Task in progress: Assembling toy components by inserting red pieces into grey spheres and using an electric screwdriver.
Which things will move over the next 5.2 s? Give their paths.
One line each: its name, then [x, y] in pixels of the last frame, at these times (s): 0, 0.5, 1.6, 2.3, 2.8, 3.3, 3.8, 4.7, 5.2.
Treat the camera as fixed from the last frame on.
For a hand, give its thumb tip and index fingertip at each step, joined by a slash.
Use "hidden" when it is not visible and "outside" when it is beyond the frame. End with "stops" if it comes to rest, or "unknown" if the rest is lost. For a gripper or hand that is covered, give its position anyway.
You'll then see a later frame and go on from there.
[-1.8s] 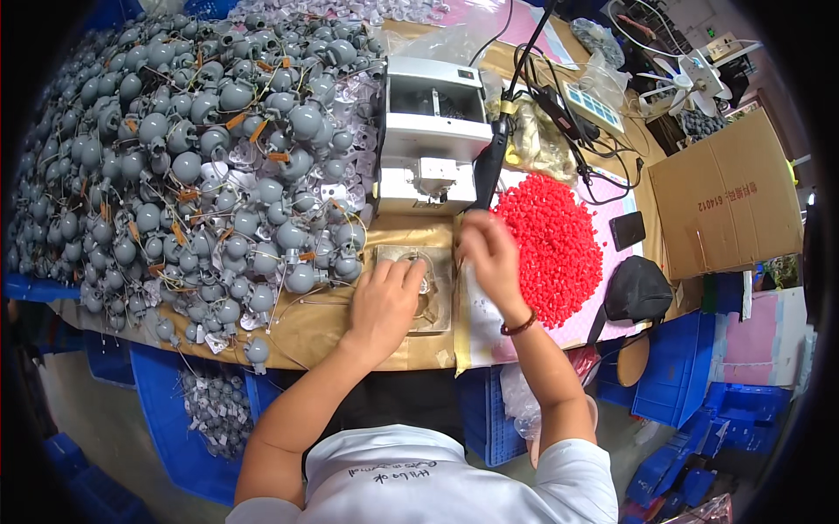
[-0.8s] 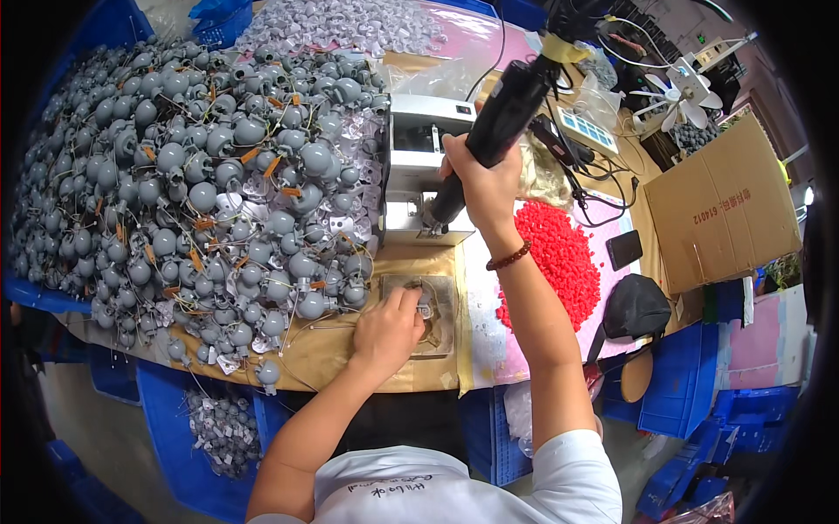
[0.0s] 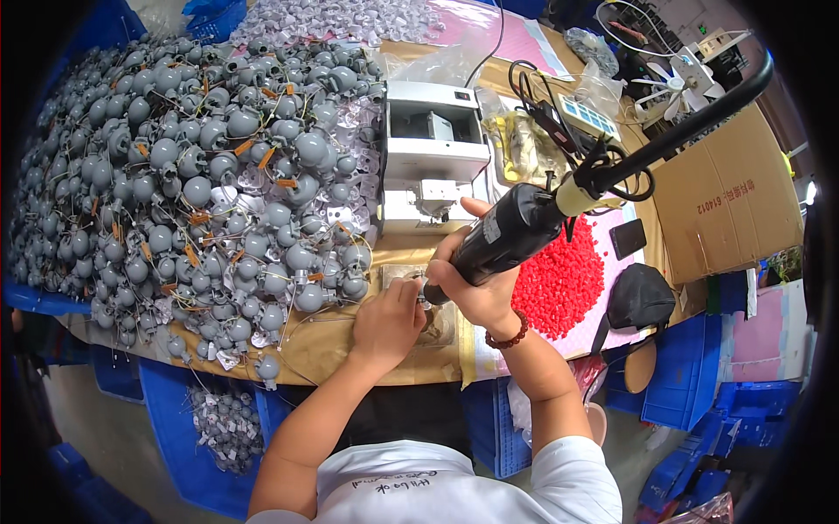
black electric screwdriver: [502, 237] [497, 281] [487, 208] stops
white plastic toy shell: hidden hidden hidden hidden hidden [419, 250] [418, 269] [418, 300] [418, 300]
left hand: [414, 306]/[416, 286] [415, 307]/[417, 285] [415, 315]/[419, 294] [201, 426]/[191, 398] [368, 195]/[368, 190] [403, 269]/[407, 244] [415, 313]/[419, 297] [314, 274]/[299, 244] [336, 287]/[293, 223]
right hand: [432, 266]/[464, 199] [422, 296]/[442, 254] [432, 280]/[433, 276] [500, 269]/[501, 266] [502, 266]/[503, 267] [510, 270]/[505, 260] [430, 310]/[429, 302] [367, 242]/[359, 223] [402, 253]/[368, 220]

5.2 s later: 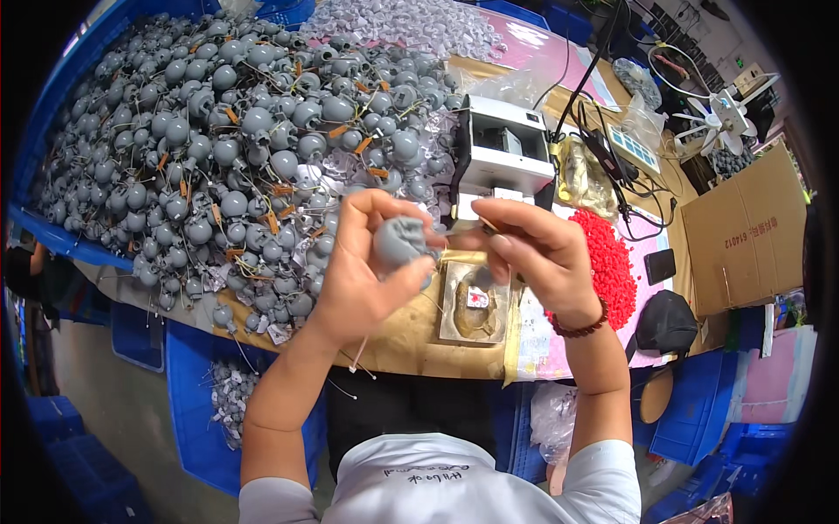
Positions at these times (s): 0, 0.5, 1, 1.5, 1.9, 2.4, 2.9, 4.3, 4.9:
black electric screwdriver: [545, 194] [545, 194] [545, 194] [545, 194] [545, 194] [545, 194] [545, 194] [596, 180] [570, 231]
grey sphere toy with pull cord: [400, 244] [451, 339] [444, 329] [454, 320] [461, 312] [471, 303] [482, 296] stops
left hand: [431, 265]/[398, 203] [465, 348]/[456, 327] [452, 334]/[450, 314] [456, 334]/[469, 302] [453, 321]/[474, 302] [461, 317]/[474, 301] [458, 317]/[472, 305] [471, 306]/[475, 283] [473, 303]/[475, 282]
right hand: [494, 242]/[469, 209] [485, 316]/[478, 304] [480, 321]/[475, 305] [485, 328]/[475, 308] [517, 327]/[512, 306] [516, 302]/[521, 287] [490, 304]/[487, 278] [543, 172]/[572, 141] [506, 248]/[529, 199]

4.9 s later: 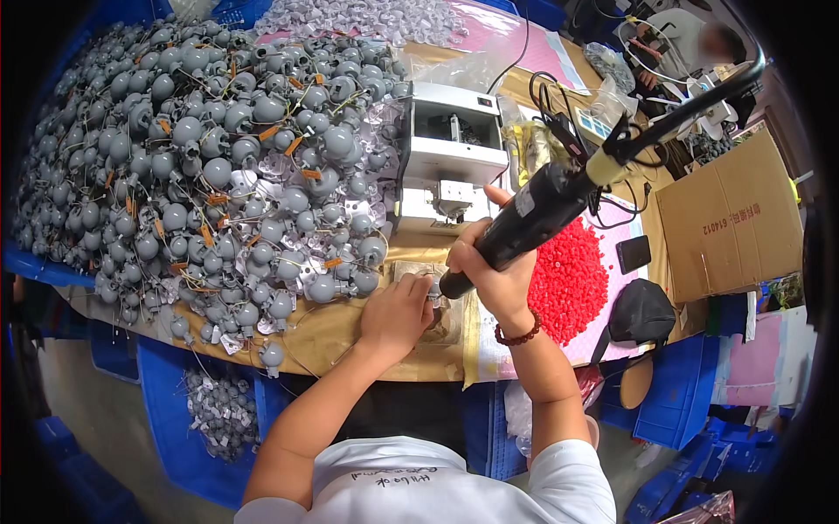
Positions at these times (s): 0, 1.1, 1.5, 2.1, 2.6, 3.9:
black electric screwdriver: [524, 225] [510, 279] [506, 279] [504, 196] stops
grey sphere toy with pull cord: [433, 293] [431, 297] [429, 297] [431, 293] [450, 262] [275, 277]
left hand: [426, 303]/[427, 281] [422, 307]/[427, 282] [422, 306]/[425, 282] [422, 311]/[424, 287] [429, 277]/[427, 240] [232, 233]/[250, 208]
right hand: [450, 247]/[476, 192] [436, 289]/[464, 245] [434, 290]/[456, 256] [464, 265]/[470, 247] [491, 232]/[475, 227] [519, 250]/[515, 246]

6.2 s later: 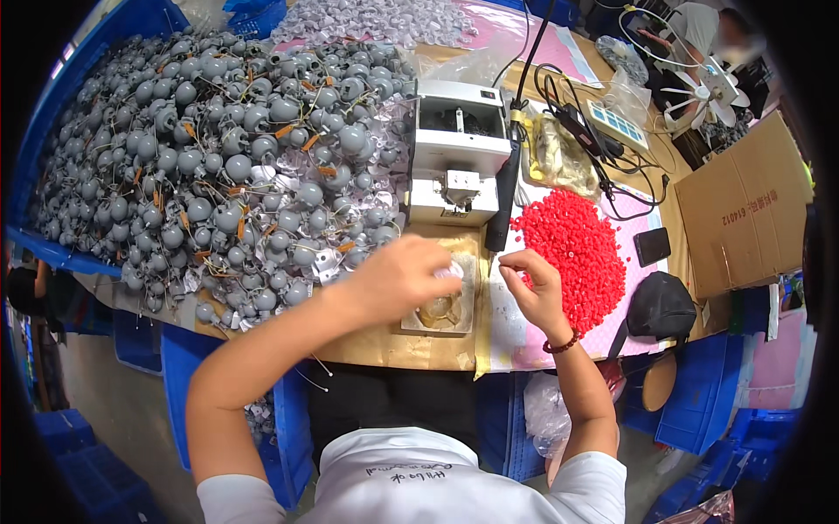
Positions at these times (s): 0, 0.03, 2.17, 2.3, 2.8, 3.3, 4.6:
grey sphere toy with pull cord: hidden hidden [361, 266] [377, 260] [382, 241] [426, 411] hidden
white plastic toy shell: [451, 271] [453, 281] hidden hidden [427, 286] [427, 286] [442, 283]
left hand: [428, 289]/[447, 278] [436, 301]/[452, 291] [370, 249]/[368, 240] [374, 254]/[377, 237] [353, 258]/[364, 223] [375, 306]/[390, 272] [426, 312]/[435, 285]
right hand: [503, 273]/[502, 266] [500, 273]/[499, 265] [383, 247]/[375, 231] [391, 243]/[383, 232] [412, 242]/[405, 231] [437, 390]/[428, 383] [478, 299]/[461, 287]

